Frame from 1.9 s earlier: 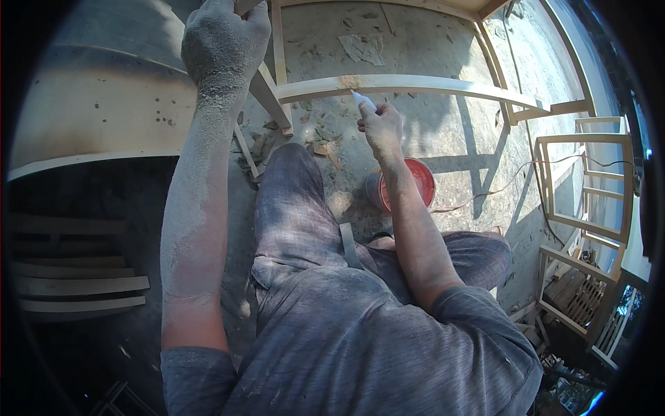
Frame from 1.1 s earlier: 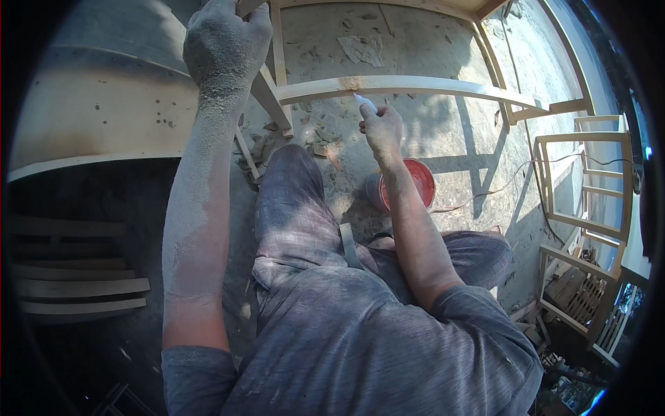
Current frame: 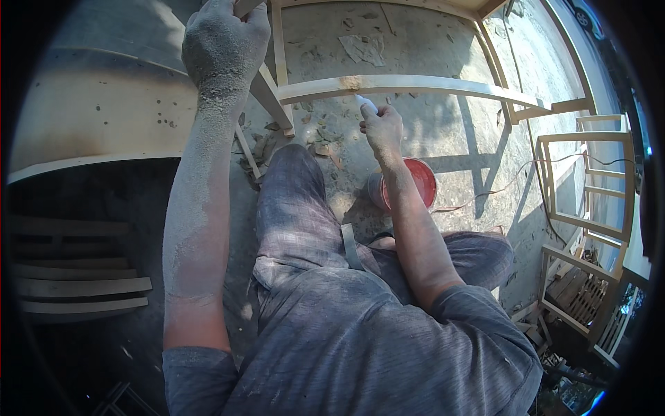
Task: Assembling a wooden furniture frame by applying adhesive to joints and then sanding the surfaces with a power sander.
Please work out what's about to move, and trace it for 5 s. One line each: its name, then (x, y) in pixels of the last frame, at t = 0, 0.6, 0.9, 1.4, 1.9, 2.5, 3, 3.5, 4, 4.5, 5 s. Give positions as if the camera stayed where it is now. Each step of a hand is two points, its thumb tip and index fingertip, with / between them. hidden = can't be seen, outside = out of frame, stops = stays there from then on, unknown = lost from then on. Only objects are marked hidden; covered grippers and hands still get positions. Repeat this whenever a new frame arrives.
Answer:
small white glue bottle: (367, 105) (374, 103) (371, 102) (380, 96) (420, 45) (417, 50) (416, 52) (414, 55) (428, 87) (406, 124) (382, 152)
small flat wooden stick: (246, 6) (253, 3) (253, 2) (254, 0) outside outside outside outside outside (136, 42) (131, 171)
left hand: outside/(241, 8) (257, 0)/(240, 9) (257, 0)/(242, 6) (255, 3)/(243, 9) outside outside outside outside outside (174, 22)/(205, 77) (159, 174)/(212, 158)
right hand: (364, 105)/(369, 114) (375, 104)/(378, 111) (369, 104)/(375, 113) (377, 100)/(381, 107) (414, 53)/(422, 55) (411, 55)/(420, 57) (411, 58)/(421, 60) (411, 60)/(420, 62) (421, 95)/(432, 92) (410, 131)/(412, 126) (382, 155)/(380, 152)

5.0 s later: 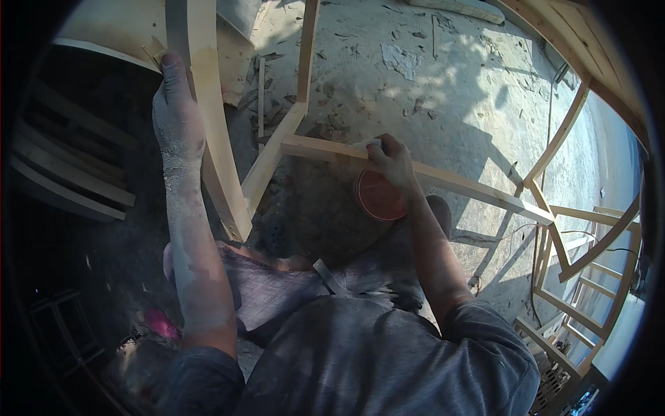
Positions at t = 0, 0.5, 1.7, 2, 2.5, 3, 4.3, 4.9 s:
small white glue bottle: (373, 145) hidden hidden hidden hidden hidden (402, 189) hidden
left hand: (168, 51)/(213, 73) (164, 78)/(212, 90) (166, 68)/(198, 60) (167, 72)/(198, 60) (168, 74)/(195, 63) (166, 73)/(199, 60) outside/(219, 13) outside
right hand: (371, 146)/(372, 145) (368, 148)/(374, 148) (371, 145)/(378, 149) (371, 146)/(378, 147) (369, 146)/(375, 147) (366, 146)/(372, 147) (401, 197)/(399, 186) (368, 185)/(369, 190)

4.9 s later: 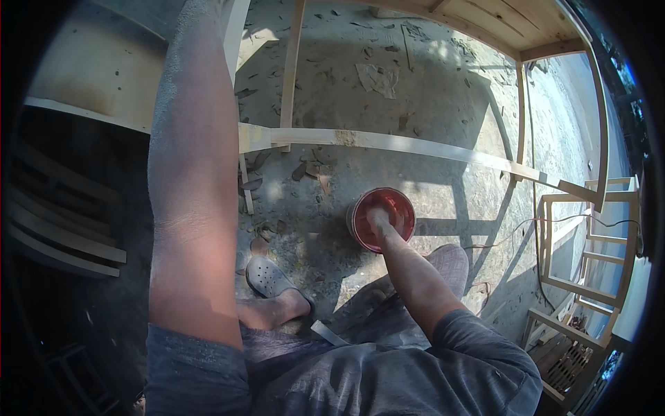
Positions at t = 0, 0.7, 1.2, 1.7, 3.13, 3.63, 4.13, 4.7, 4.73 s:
red plastic bucket: (381, 219) (387, 223) (383, 239) outside outside hidden hidden hidden hidden
left hand: outside/(230, 14) outside outside outside outside (426, 359)/(418, 346) (529, 199)/(515, 202) outside outside
right hand: (371, 210)/(373, 215) (404, 221)/(411, 221) (399, 263)/(394, 262) outside outside outside (529, 391)/(522, 392) (622, 261)/(616, 262) (621, 267)/(615, 268)

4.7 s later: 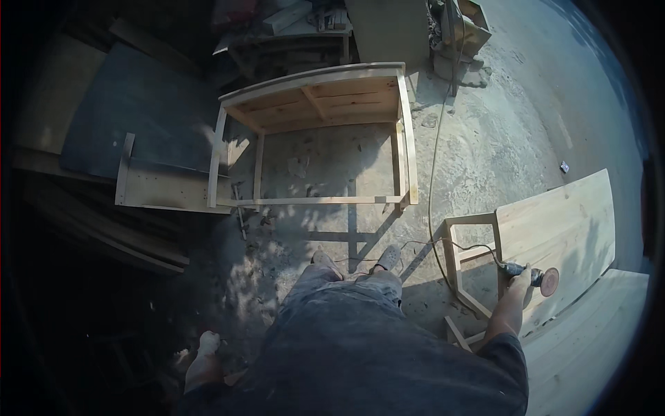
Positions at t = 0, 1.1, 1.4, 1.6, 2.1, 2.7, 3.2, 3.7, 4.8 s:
corded disc sander: (530, 276) (324, 165) (273, 129) (236, 129) (195, 160) (193, 204) (192, 202) (193, 194) (200, 147)
left hand: (221, 338)/(216, 339) (217, 279)/(220, 281) (232, 317)/(238, 318) (233, 315)/(242, 316) (224, 299)/(231, 300) (248, 331)/(257, 334) (229, 321)/(237, 323) (240, 316)/(247, 318) (227, 277)/(232, 280)
right hand: (532, 263)/(526, 264) (367, 153)/(355, 136) (290, 100)/(286, 106) (242, 101)/(247, 112) (204, 165)/(214, 154) (213, 209)/(215, 194) (212, 209)/(215, 193) (210, 201)/(215, 186) (213, 155)/(221, 142)

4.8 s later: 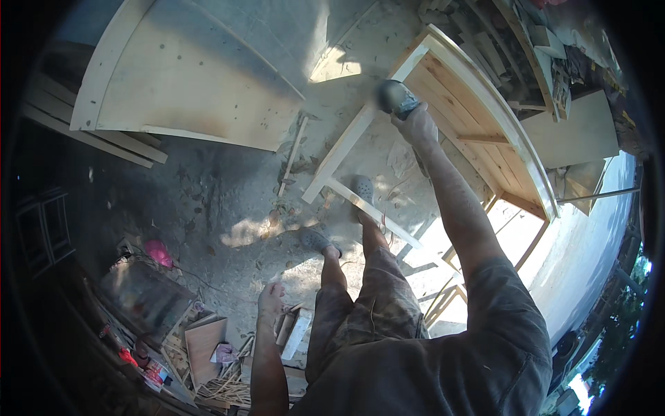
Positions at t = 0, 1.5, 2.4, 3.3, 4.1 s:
corded disc sander: (399, 101) (423, 59) (421, 56) (445, 69) (466, 87)
left hand: (279, 284)/(280, 284) (342, 159)/(308, 151) (331, 175)/(302, 166) (334, 168)/(305, 162) (318, 168)/(303, 170)
right hand: (390, 119)/(415, 113) (417, 78)/(435, 74) (417, 73)/(435, 70) (434, 79)/(453, 86) (455, 93)/(469, 105)

